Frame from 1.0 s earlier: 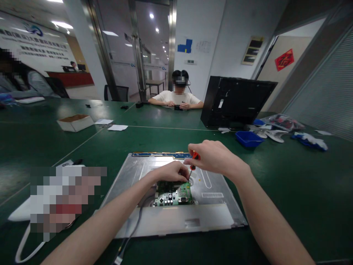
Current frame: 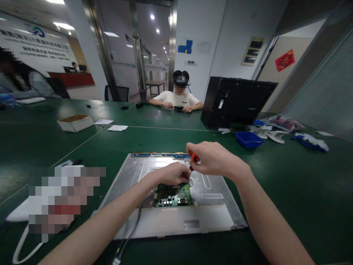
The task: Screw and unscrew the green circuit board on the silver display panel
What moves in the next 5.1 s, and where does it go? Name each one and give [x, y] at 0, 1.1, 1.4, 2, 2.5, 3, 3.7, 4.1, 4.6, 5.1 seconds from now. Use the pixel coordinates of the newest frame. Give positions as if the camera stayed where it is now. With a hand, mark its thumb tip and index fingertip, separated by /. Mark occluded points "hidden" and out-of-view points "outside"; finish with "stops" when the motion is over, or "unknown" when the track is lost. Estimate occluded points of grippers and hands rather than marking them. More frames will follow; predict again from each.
red and black screwdriver: [192, 163] [191, 163] [193, 163] [193, 163] [192, 163] [193, 163] [199, 158] [201, 157] [204, 156] [205, 156]
left hand: [186, 182]/[188, 182] [184, 182]/[187, 183] [184, 182]/[187, 182] [185, 182]/[189, 183] [185, 182]/[189, 183] [186, 182]/[189, 183] [178, 164]/[180, 163] [160, 166]/[158, 167] [174, 177]/[173, 178] [192, 202]/[192, 204]
right hand: [191, 163]/[192, 157] [189, 163]/[191, 158] [187, 162]/[193, 158] [191, 163]/[193, 158] [189, 163]/[193, 158] [189, 161]/[196, 157] [196, 156]/[202, 153] [198, 156]/[205, 153] [201, 155]/[207, 151] [202, 156]/[207, 151]

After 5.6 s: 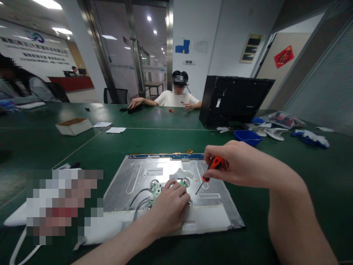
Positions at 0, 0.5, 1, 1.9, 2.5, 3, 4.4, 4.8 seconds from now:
red and black screwdriver: [209, 172] [201, 184] [197, 186] [192, 189] stops
right hand: [206, 175]/[210, 169] [199, 188]/[201, 179] [199, 188]/[199, 183] [193, 189]/[193, 190] [192, 186]/[192, 184] [192, 186]/[191, 184] [193, 184]/[188, 180] [194, 186]/[191, 181]

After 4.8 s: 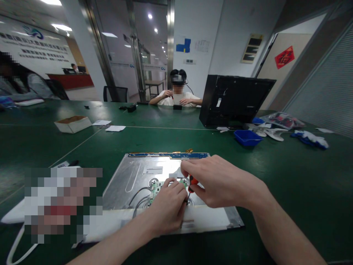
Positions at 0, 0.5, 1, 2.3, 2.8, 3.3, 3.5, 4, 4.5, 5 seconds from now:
right hand: [194, 185]/[190, 180] [192, 181]/[188, 177] [192, 181]/[187, 174] [191, 189]/[191, 182] [191, 191]/[187, 183] [188, 191]/[186, 184] [191, 186]/[186, 180] [190, 185]/[187, 181] [194, 185]/[188, 179] [193, 180]/[189, 174]

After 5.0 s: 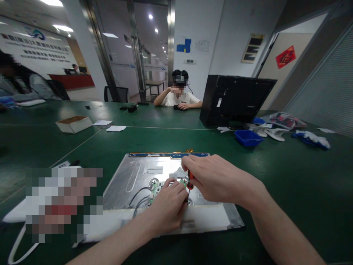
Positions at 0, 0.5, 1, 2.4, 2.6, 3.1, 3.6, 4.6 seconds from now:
right hand: [193, 180]/[189, 174] [191, 186]/[189, 182] [190, 188]/[189, 185] [184, 183]/[187, 176] [191, 192]/[186, 184] [190, 189]/[189, 183] [175, 185]/[184, 180] [185, 188]/[190, 181]

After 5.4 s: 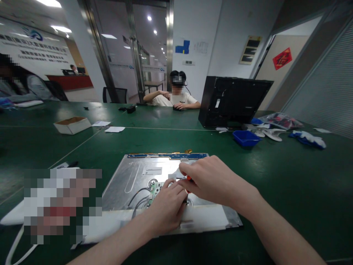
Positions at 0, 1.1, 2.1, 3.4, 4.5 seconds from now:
right hand: [180, 179]/[187, 178] [185, 184]/[189, 181] [188, 187]/[186, 184] [181, 186]/[191, 181] [187, 186]/[188, 183]

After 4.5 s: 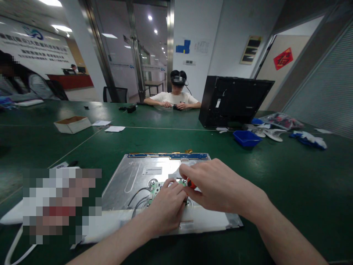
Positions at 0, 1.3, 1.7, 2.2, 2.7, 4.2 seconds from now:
right hand: [188, 186]/[188, 183] [180, 187]/[188, 178] [187, 190]/[185, 183] [186, 186]/[189, 181] [186, 191]/[190, 185] [191, 188]/[190, 187]

